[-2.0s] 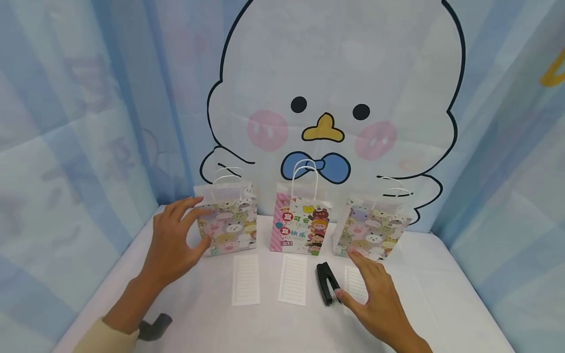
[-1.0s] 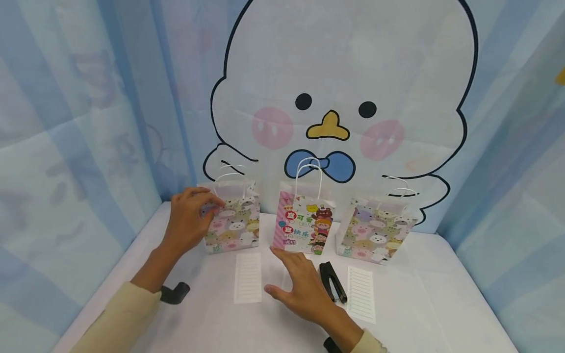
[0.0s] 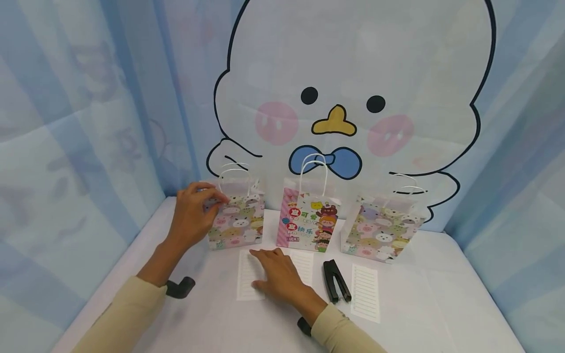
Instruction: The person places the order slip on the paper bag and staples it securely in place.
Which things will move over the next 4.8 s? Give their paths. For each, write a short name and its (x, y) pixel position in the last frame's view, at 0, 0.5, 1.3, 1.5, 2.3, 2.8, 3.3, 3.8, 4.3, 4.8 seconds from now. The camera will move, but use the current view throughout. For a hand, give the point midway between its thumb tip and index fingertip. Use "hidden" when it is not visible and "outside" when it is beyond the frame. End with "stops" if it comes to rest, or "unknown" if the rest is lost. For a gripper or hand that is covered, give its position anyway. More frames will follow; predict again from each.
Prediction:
white lined order slip: (250, 275) (254, 271) (242, 240) (241, 232) (236, 224) (237, 216) stops
right hand: (253, 265) (257, 260) (248, 236) (247, 227) (244, 216) (267, 228) (307, 248) (328, 264) (326, 270) (323, 272)

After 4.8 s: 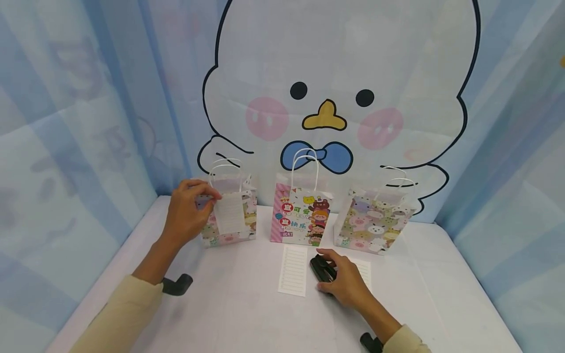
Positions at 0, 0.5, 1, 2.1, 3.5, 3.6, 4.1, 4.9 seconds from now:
black stapler: (324, 272) (322, 270) (305, 254) (253, 211) (224, 186) (224, 186) (227, 185) (263, 184)
right hand: (317, 267) (318, 269) (301, 253) (251, 215) (224, 192) (225, 191) (227, 190) (261, 188)

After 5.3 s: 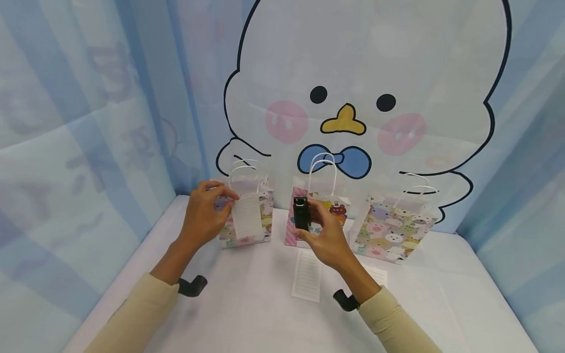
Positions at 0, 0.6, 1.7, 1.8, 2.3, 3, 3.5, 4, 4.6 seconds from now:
white lined order slip: (307, 275) (307, 275) (307, 275) (307, 275) (307, 275) (307, 275) (311, 276) (317, 272) (322, 249)
black stapler: (302, 214) (331, 244) (353, 275) (353, 278) (354, 281) (367, 284) stops
left hand: (237, 200) (225, 189) (299, 191) (304, 192) (310, 194) (311, 195) stops
right hand: (299, 216) (325, 242) (348, 274) (348, 276) (347, 280) (321, 269) (310, 272) (316, 267) (319, 246)

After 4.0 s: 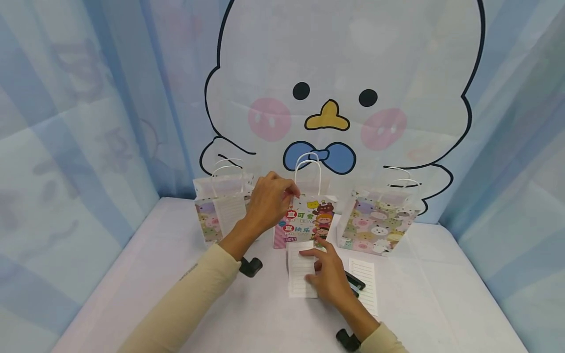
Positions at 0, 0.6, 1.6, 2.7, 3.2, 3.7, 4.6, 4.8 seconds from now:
white lined order slip: (302, 270) (304, 246) (306, 222) stops
black stapler: (352, 281) (352, 281) (352, 281) (352, 281) (344, 273) (341, 268) (342, 209) (340, 199)
right hand: (304, 264) (306, 243) (312, 215) (334, 261) (333, 276) (333, 268) (326, 212) (324, 202)

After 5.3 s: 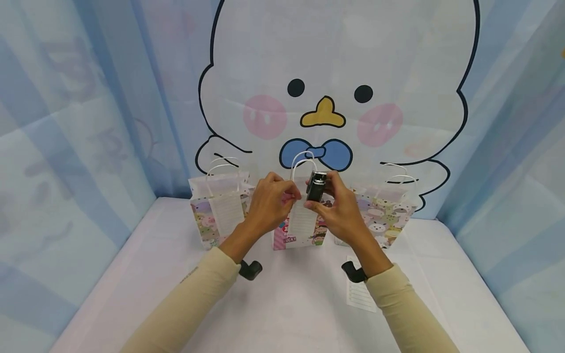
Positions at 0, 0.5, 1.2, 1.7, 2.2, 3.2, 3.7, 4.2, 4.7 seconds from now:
black stapler: (316, 187) (311, 187) (314, 189) (328, 187) (354, 204) (395, 253) (410, 276) (415, 290) (413, 287)
left hand: (299, 197) (299, 197) (300, 198) (299, 197) (300, 197) (316, 193) (352, 203) (370, 204) (370, 201)
right hand: (311, 191) (308, 193) (308, 194) (321, 188) (347, 206) (392, 250) (406, 270) (411, 286) (401, 278)

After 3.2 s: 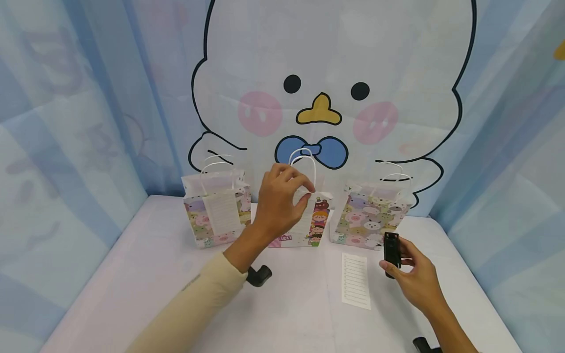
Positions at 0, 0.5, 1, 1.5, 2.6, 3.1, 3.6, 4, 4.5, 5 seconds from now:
white lined order slip: (356, 280) (356, 280) (356, 280) (356, 280) (356, 280) (364, 265) (379, 235) (376, 229) (373, 225) (370, 222)
black stapler: (392, 253) (406, 275) (411, 289) (410, 286) (416, 296) stops
left hand: (312, 191) (348, 202) (366, 202) stops
right hand: (387, 248) (400, 267) (405, 283) (395, 275) (358, 271) (368, 258) (382, 227) (379, 219) (385, 224) (403, 254)

